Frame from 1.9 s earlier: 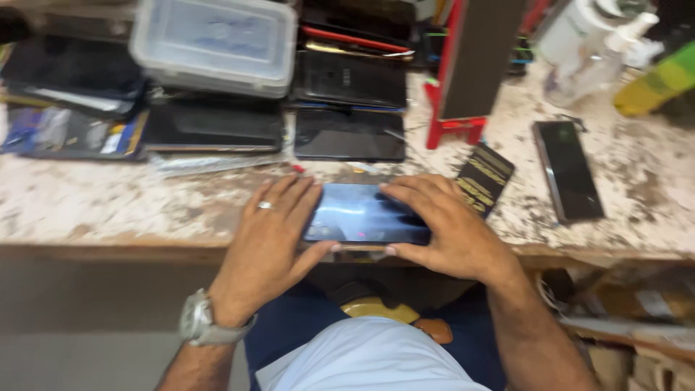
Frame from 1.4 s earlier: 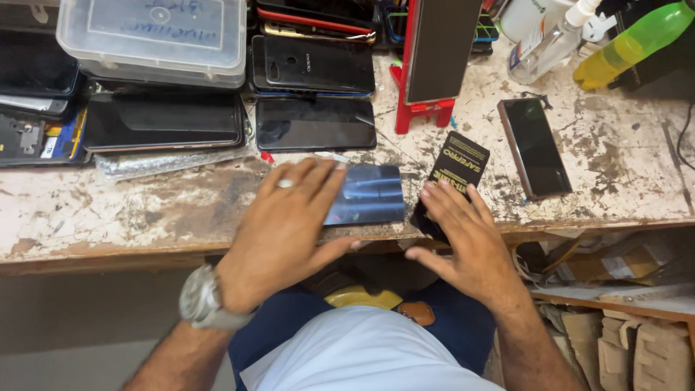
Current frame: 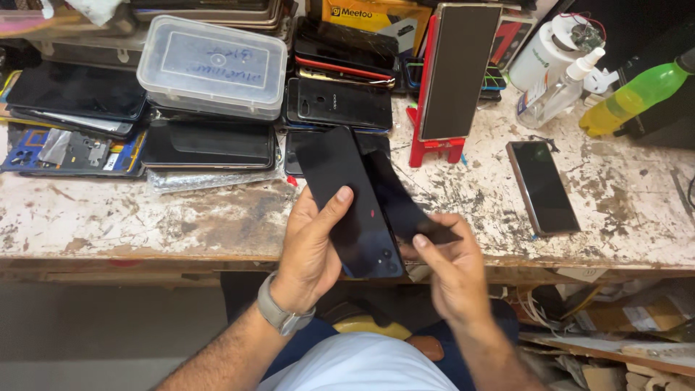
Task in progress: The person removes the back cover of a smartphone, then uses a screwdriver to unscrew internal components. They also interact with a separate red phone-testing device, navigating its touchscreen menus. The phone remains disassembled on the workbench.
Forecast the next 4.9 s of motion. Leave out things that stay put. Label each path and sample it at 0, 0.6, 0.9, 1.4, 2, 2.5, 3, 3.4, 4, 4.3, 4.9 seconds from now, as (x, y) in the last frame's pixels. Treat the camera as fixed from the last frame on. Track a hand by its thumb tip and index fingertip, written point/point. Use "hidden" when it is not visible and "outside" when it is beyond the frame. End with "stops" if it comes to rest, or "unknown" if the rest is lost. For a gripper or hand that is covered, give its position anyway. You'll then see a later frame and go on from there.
smartphone body: (350, 203) (364, 207) (334, 192) (326, 195) (333, 206) (340, 225) (372, 276) (359, 255) (355, 215) (324, 182) (255, 191)
dark blue phone back cover: (350, 203) (364, 207) (334, 192) (326, 195) (333, 206) (340, 225) (372, 276) (359, 255) (355, 215) (324, 182) (255, 191)
black anti-static plastic sheet: (404, 203) (432, 212) (447, 230) (430, 240) (417, 245) (408, 249) (414, 215) (448, 231) (391, 176) (422, 141) (367, 177)
left hand: (346, 191)/(345, 166) (368, 203)/(363, 176) (332, 183)/(327, 157) (328, 188)/(320, 158) (344, 203)/(293, 145) (347, 210)/(301, 151) (390, 262)/(369, 185) (375, 246)/(349, 166) (354, 247)/(346, 214) (240, 204)/(251, 159) (192, 176)/(215, 128)
right hand: (417, 234)/(425, 212) (418, 205)/(420, 179) (455, 223)/(452, 205) (438, 232)/(438, 212) (396, 212)/(396, 211) (384, 196)/(380, 189) (404, 162)/(404, 165) (420, 190)/(414, 185) (388, 180)/(388, 163) (409, 130)/(418, 131) (360, 164)/(369, 168)

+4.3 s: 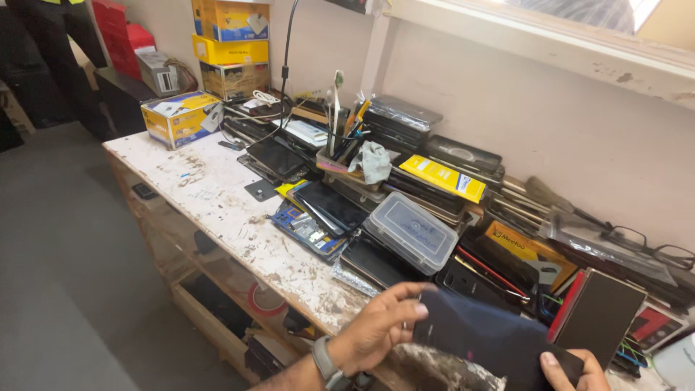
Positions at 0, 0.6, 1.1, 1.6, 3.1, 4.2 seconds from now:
smartphone body: (483, 339) (428, 314) (447, 342) (461, 347) (432, 329) (437, 337)
dark blue phone back cover: (483, 339) (428, 314) (447, 342) (461, 347) (432, 329) (437, 337)
black anti-static plastic sheet: (561, 367) (495, 368) outside outside (478, 381) (492, 376)
left hand: (426, 316)/(437, 295) (406, 283)/(426, 266) (436, 295)/(470, 303) (420, 293)/(491, 325) (394, 271)/(455, 310) (403, 277)/(461, 321)
right hand: (544, 352)/(553, 359) (481, 353)/(488, 363) (497, 379)/(496, 377) (499, 385)/outside (471, 364)/(473, 358) (484, 366)/(489, 365)

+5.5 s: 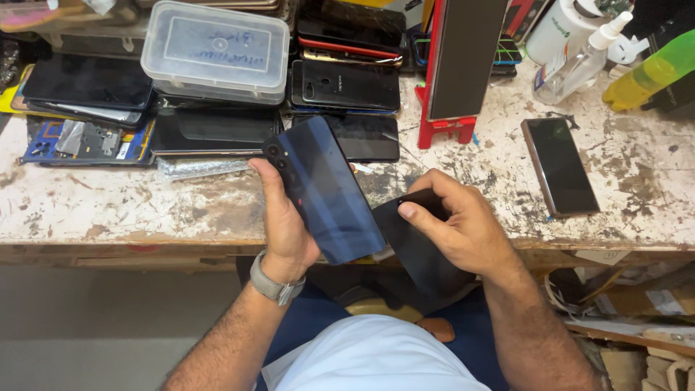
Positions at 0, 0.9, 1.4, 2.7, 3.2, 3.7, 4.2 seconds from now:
smartphone body: (325, 191) (316, 200) (302, 186) (323, 206) (329, 203) (331, 208) (335, 226)
dark blue phone back cover: (325, 191) (316, 200) (302, 186) (323, 206) (329, 203) (331, 208) (335, 226)
black anti-static plastic sheet: (424, 250) (394, 245) (402, 255) (417, 258) (422, 263) (427, 273) (414, 295)
left hand: (253, 161)/(319, 140) (233, 165)/(333, 147) (211, 176)/(305, 131) (245, 167)/(333, 154) (252, 168)/(342, 154) (254, 172)/(347, 158) (262, 191)/(353, 170)
right hand: (404, 210)/(411, 207) (384, 219)/(390, 212) (380, 211)/(385, 211) (411, 217)/(411, 207) (414, 221)/(418, 215) (411, 233)/(412, 228) (392, 241)/(391, 234)

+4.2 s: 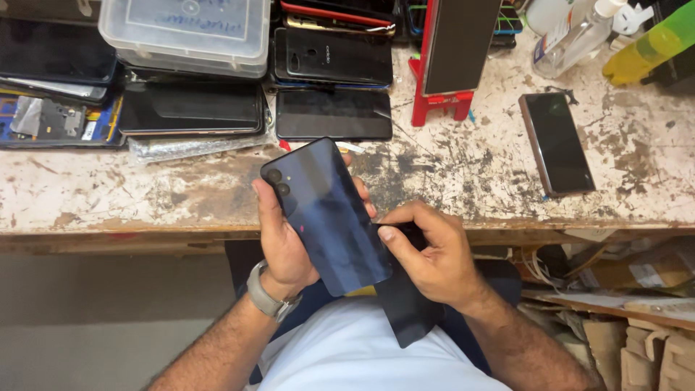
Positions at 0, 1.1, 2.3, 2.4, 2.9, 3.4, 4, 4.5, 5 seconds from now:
smartphone body: (327, 217) (323, 216) (321, 211) (321, 212) (320, 195) (304, 190) (311, 184) (314, 204) (329, 214)
dark blue phone back cover: (327, 217) (323, 216) (321, 211) (321, 212) (320, 195) (313, 172) (317, 181) (314, 204) (329, 214)
black anti-static plastic sheet: (408, 288) (416, 274) (391, 268) (395, 271) (388, 266) (393, 255) (379, 264) (391, 261) (395, 261)
left hand: (250, 181)/(345, 159) (245, 188)/(329, 158) (242, 184)/(322, 153) (241, 182)/(323, 153) (238, 161)/(323, 153) (228, 147)/(305, 143) (236, 154)/(310, 141) (305, 167)/(272, 131) (327, 177)/(292, 148)
right hand: (386, 232)/(385, 225) (380, 221)/(379, 218) (377, 201)/(381, 201) (375, 200)/(378, 201) (373, 215)/(371, 167) (372, 209)/(363, 184) (368, 231)/(363, 192) (378, 228)/(376, 213) (380, 221)/(381, 219)

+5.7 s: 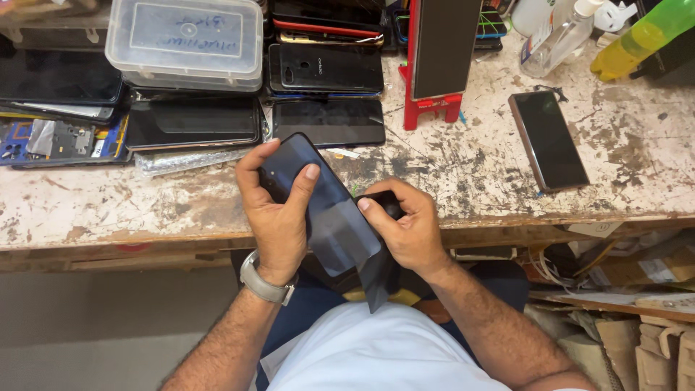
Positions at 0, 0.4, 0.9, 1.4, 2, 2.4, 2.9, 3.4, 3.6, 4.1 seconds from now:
smartphone body: (320, 205) (353, 231) (351, 221) (355, 231) (354, 220) (336, 214) (334, 205) (336, 202) (336, 206) (331, 199)
dark blue phone back cover: (320, 205) (353, 231) (351, 221) (355, 231) (354, 220) (336, 214) (334, 205) (342, 212) (347, 218) (337, 225)
black anti-static plastic sheet: (378, 255) (401, 224) (402, 211) (428, 197) (418, 182) (452, 161) (465, 193) stops
left hand: (311, 170)/(274, 144) (361, 194)/(337, 163) (365, 188)/(346, 150) (389, 208)/(364, 132) (339, 161)/(360, 152) (273, 132)/(357, 152) (274, 140)/(351, 130) (283, 149)/(336, 140) (288, 155)/(348, 131) (276, 136)/(345, 124)
right hand: (361, 204)/(362, 202) (376, 172)/(378, 170) (378, 155)/(380, 153) (379, 163)/(380, 159) (376, 132)/(379, 130) (417, 133)/(437, 96) (366, 159)/(356, 123) (356, 176)/(372, 137) (348, 173)/(349, 146) (341, 180)/(341, 163)

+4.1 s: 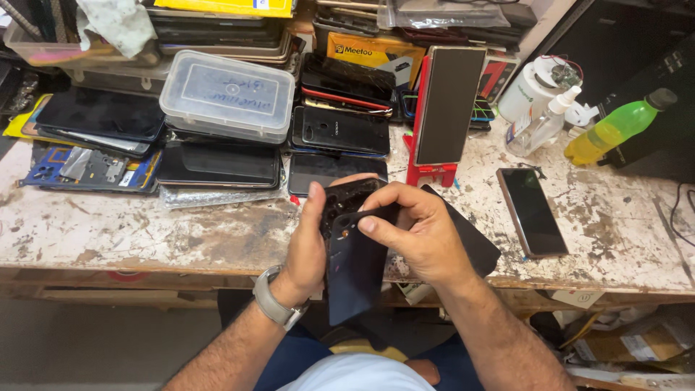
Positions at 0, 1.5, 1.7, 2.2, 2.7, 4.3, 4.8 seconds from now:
smartphone body: (352, 241) (278, 217) (300, 220) (325, 205) (327, 203) (321, 235) (338, 222)
left hand: (313, 184)/(368, 180) (195, 174)/(276, 144) (228, 172)/(322, 164) (327, 208)/(315, 170) (325, 203)/(318, 173) unknown
right hand: (364, 225)/(364, 211) (350, 250)/(342, 224) (349, 260)/(341, 236) (367, 246)/(359, 225) (377, 247)/(364, 224) (357, 267)/(361, 216) (379, 250)/(385, 217)

